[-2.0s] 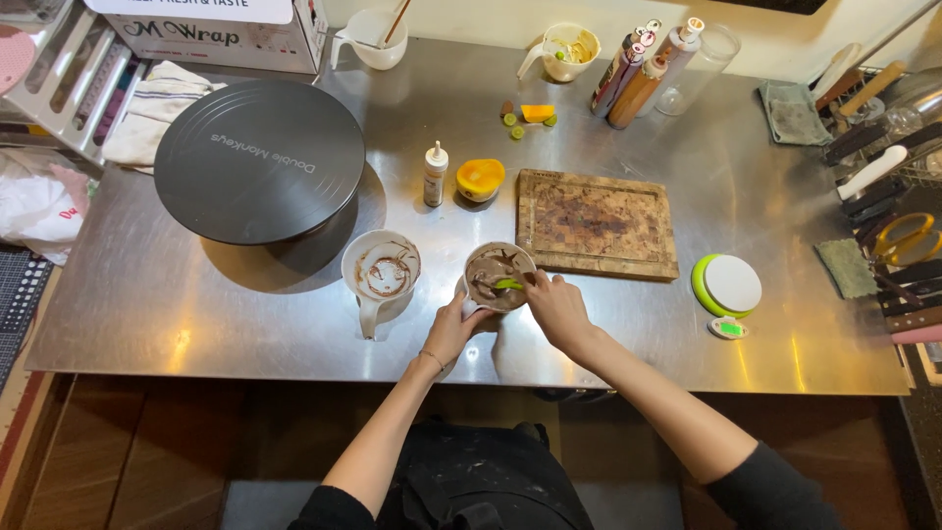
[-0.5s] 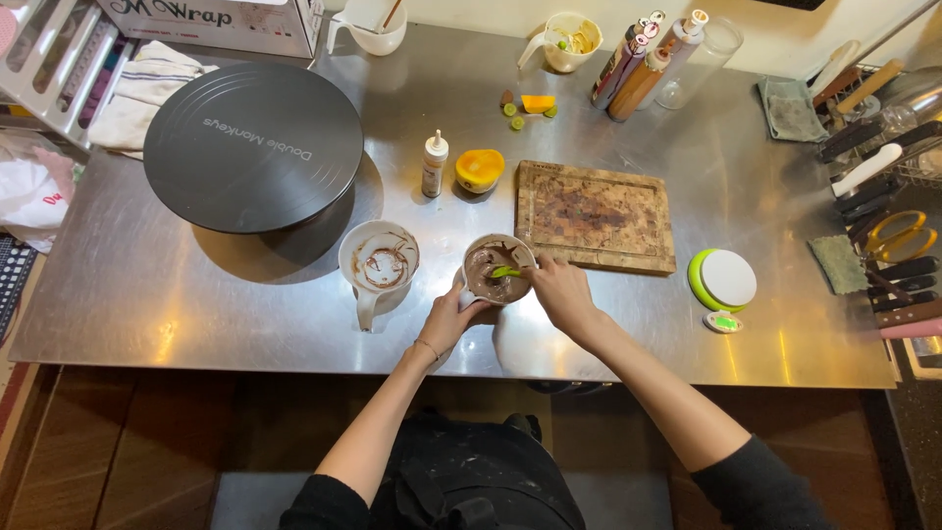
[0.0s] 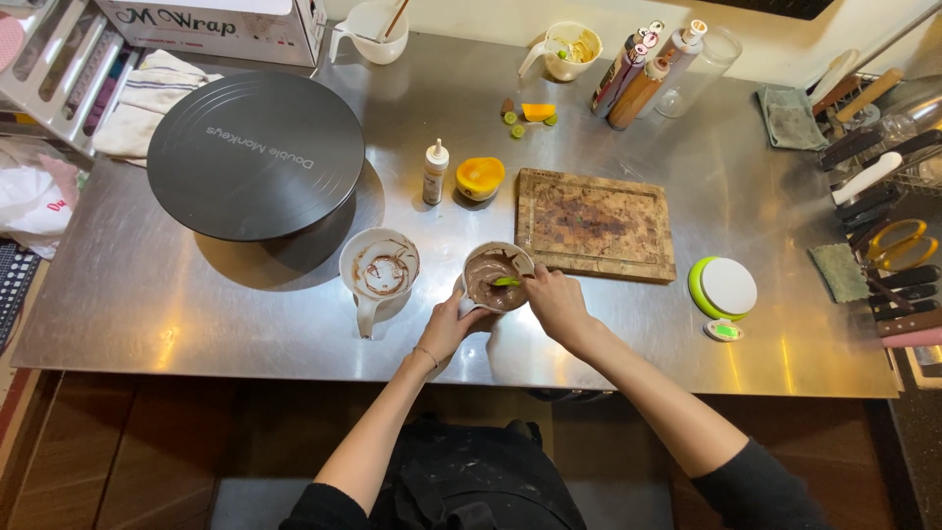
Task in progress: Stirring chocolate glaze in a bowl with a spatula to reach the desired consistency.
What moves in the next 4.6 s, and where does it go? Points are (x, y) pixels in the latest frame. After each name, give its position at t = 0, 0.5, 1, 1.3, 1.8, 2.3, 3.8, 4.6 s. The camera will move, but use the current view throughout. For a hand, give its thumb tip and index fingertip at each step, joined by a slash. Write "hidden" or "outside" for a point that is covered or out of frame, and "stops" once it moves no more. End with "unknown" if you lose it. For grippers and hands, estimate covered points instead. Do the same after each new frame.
white measuring jug of chocolate glaze: (497, 277) (499, 277) (499, 277) (500, 277) (501, 276) (500, 276) (497, 279) (516, 289)
green spatula: (515, 281) (515, 284) (516, 286) (515, 295) (513, 296) (508, 298) (551, 306) (568, 326)
left hand: (500, 311)/(476, 305) (500, 310)/(477, 304) (499, 313)/(476, 306) (501, 310)/(478, 303) (502, 313)/(477, 306) (501, 313)/(477, 306) (490, 326)/(462, 329) (505, 339)/(489, 336)
right hand: (543, 296)/(532, 292) (542, 301)/(535, 299) (541, 300)/(534, 298) (543, 305)/(535, 305) (543, 313)/(533, 308) (539, 307)/(529, 304) (574, 309)/(585, 324) (593, 323)/(590, 331)

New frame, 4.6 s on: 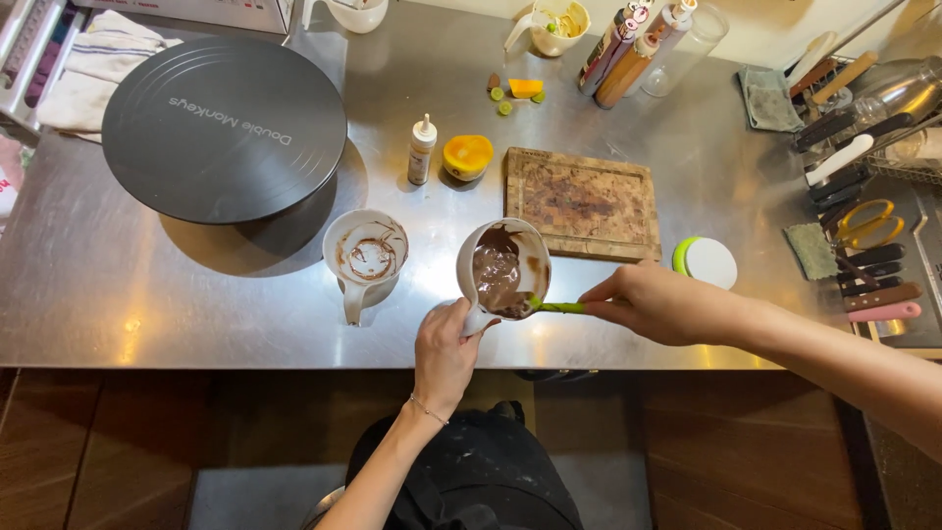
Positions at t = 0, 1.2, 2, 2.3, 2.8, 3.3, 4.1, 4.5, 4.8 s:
white measuring jug of chocolate glaze: (503, 271) (479, 276) (480, 277) (481, 277) (482, 278) (483, 278) (555, 275) (454, 270) (255, 355)
green spatula: (558, 308) (499, 274) (493, 281) (502, 296) (501, 297) (498, 296) (591, 290) (507, 242) (287, 323)
left hand: (493, 322)/(477, 320) (474, 314)/(457, 315) (474, 316)/(458, 312) (475, 316)/(458, 311) (474, 316)/(460, 310) (475, 315)/(460, 309) (543, 321)/(518, 320) (472, 321)/(449, 343) (302, 397)/(293, 437)
right hand: (584, 304)/(580, 312) (520, 287)/(510, 284) (519, 297)/(510, 295) (524, 302)/(520, 300) (525, 302)/(518, 301) (519, 302)/(514, 300) (613, 292)/(616, 311) (543, 236)/(524, 229) (323, 301)/(295, 310)

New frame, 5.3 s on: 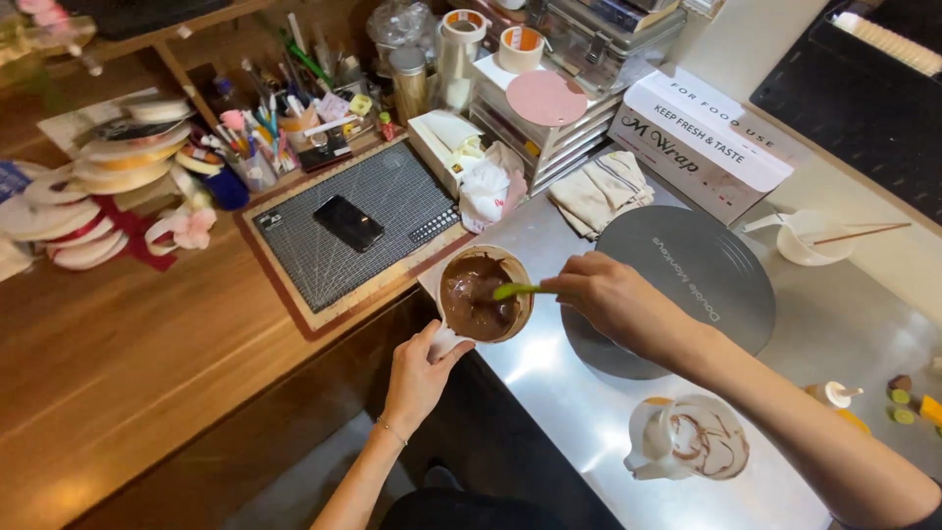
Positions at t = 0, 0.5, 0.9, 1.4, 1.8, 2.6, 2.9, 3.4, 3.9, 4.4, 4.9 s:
white measuring jug of chocolate glaze: (484, 294) (545, 228) (530, 250) stops
green spatula: (524, 290) (584, 211) (552, 267) (523, 277) (526, 286) (552, 288) (546, 294) (549, 294) (548, 300) (550, 295) (541, 298)
black smartphone: (349, 222) (349, 222) (349, 222) (349, 222) (348, 220) (373, 215) (373, 213) (371, 209) (373, 219) (373, 220) (372, 211)
left hand: (475, 344)/(451, 348) (532, 266)/(498, 254) (512, 282)/(490, 287) (454, 245)/(451, 237) (368, 231)/(350, 216) (375, 233)/(352, 217) (385, 231)/(353, 212) (383, 204)/(376, 212) (378, 211)/(348, 203) (377, 227)/(350, 205) (376, 238)/(347, 200)
right hand: (554, 297)/(544, 292) (618, 225)/(606, 217) (579, 276)/(565, 272) (529, 296)/(525, 283) (534, 308)/(529, 291) (560, 307)/(556, 295) (553, 314)/(551, 308) (552, 319)/(554, 304) (556, 317)/(554, 306) (555, 315)/(556, 303) (548, 316)/(546, 304)

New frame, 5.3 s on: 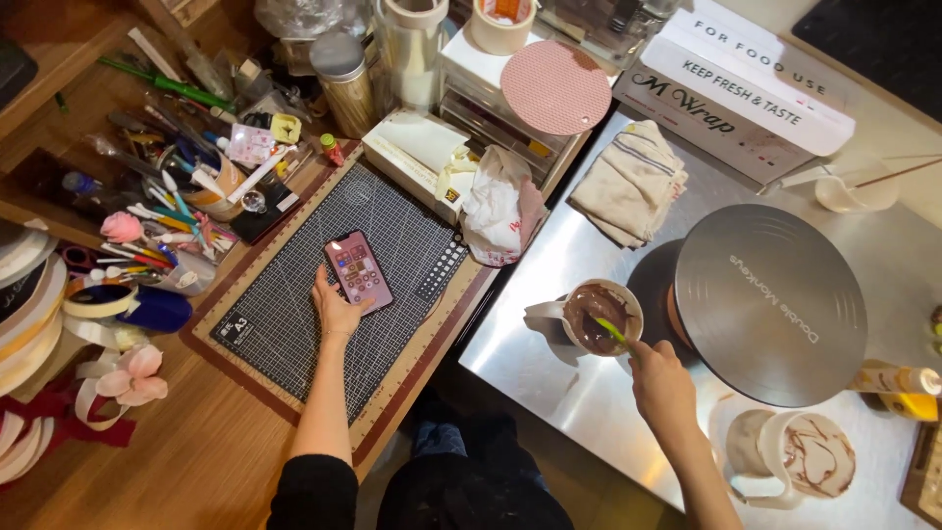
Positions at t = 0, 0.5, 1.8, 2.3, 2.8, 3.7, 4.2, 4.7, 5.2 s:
white measuring jug of chocolate glaze: (602, 318) (601, 318) outside outside outside outside outside outside outside
green spatula: (615, 333) (608, 327) outside outside outside outside outside outside outside
left hand: (372, 302)/(318, 264) (559, 340)/(550, 298) outside outside outside outside outside outside outside
right hand: (636, 360)/(627, 341) (627, 356)/(618, 340) outside outside outside outside outside outside outside

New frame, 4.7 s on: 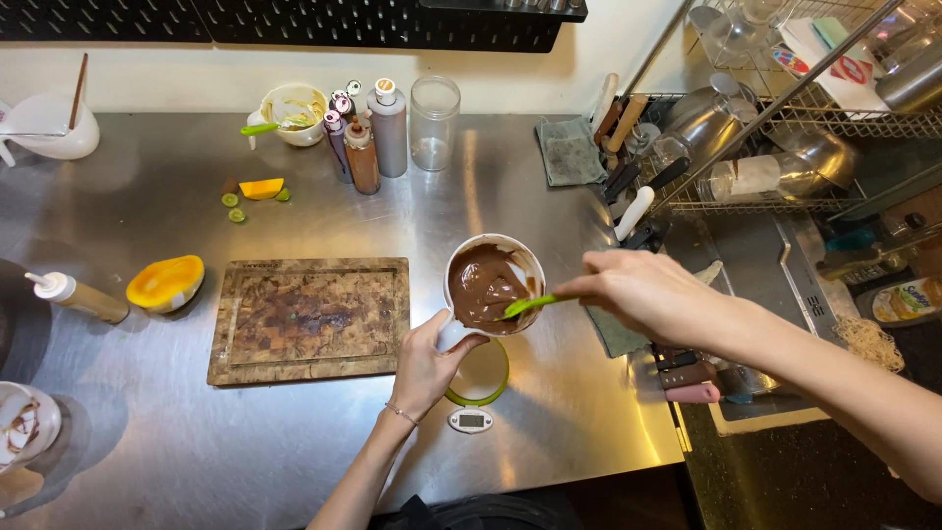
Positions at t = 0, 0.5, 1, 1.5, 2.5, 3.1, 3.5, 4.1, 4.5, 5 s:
white measuring jug of chocolate glaze: (493, 286) (488, 288) (483, 291) (480, 287) (463, 318) (482, 286) (484, 291) (471, 280) stops
green spatula: (536, 302) (531, 287) (523, 283) (499, 287) (516, 273) (514, 309) (514, 280) (510, 302) (489, 287) (499, 302)
left hand: (492, 337)/(461, 340) (484, 341)/(452, 347) (478, 344)/(445, 349) (471, 344)/(438, 352) (444, 369)/(426, 355) (485, 336)/(453, 340) (487, 342)/(450, 351) (466, 337)/(430, 344) (466, 333)/(436, 338) (461, 330)/(426, 342)
right hand: (586, 295)/(564, 295) (582, 279)/(561, 276) (570, 284)/(546, 277) (551, 285)/(529, 282) (587, 265)/(560, 259) (565, 323)/(547, 318) (564, 284)/(546, 277) (558, 298)/(537, 292) (539, 293)/(517, 284) (550, 300)/(523, 294)

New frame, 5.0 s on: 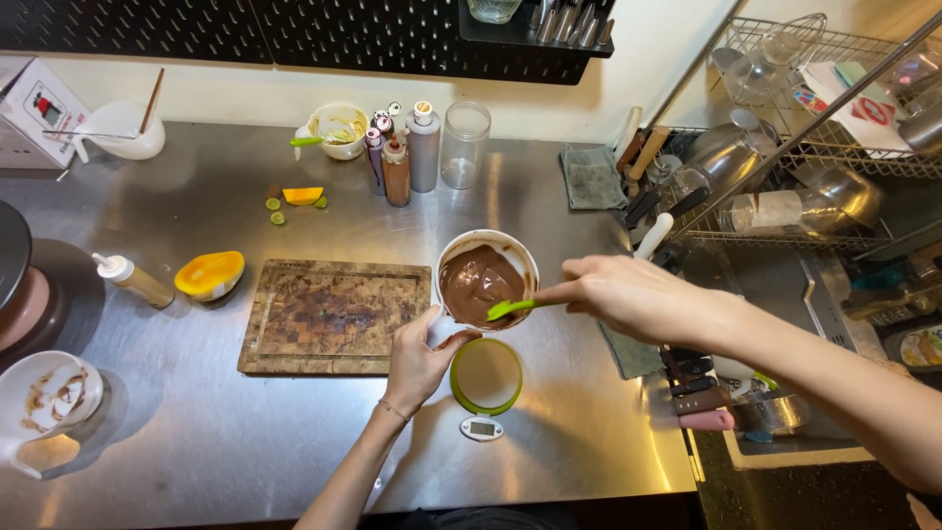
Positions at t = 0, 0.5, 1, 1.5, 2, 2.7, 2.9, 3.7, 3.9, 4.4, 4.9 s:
white measuring jug of chocolate glaze: (487, 281) (488, 285) (490, 289) (498, 307) (481, 297) (483, 291) (479, 284) (476, 273) (481, 274) (478, 287) (476, 292)
green spatula: (518, 305) (528, 296) (526, 283) (492, 304) (537, 331) (529, 308) (507, 312) (509, 297) (501, 280) (513, 279) (502, 256)
left hand: (480, 332)/(446, 340) (475, 340)/(446, 343) (478, 344)/(441, 352) (480, 355)/(442, 355) (470, 353)/(436, 356) (475, 347)/(442, 355) (474, 339)/(443, 346) (466, 329)/(436, 334) (474, 330)/(443, 336) (463, 345)/(434, 345) (461, 347)/(432, 351)
right hand: (567, 305)/(541, 300) (577, 292)/(554, 288) (577, 283)/(552, 277) (535, 303)/(528, 301) (575, 329)/(582, 355) (576, 300)/(562, 300) (559, 313)/(533, 309) (562, 294)/(537, 292) (549, 281)/(524, 278) (566, 277)/(549, 270) (560, 259)/(544, 247)

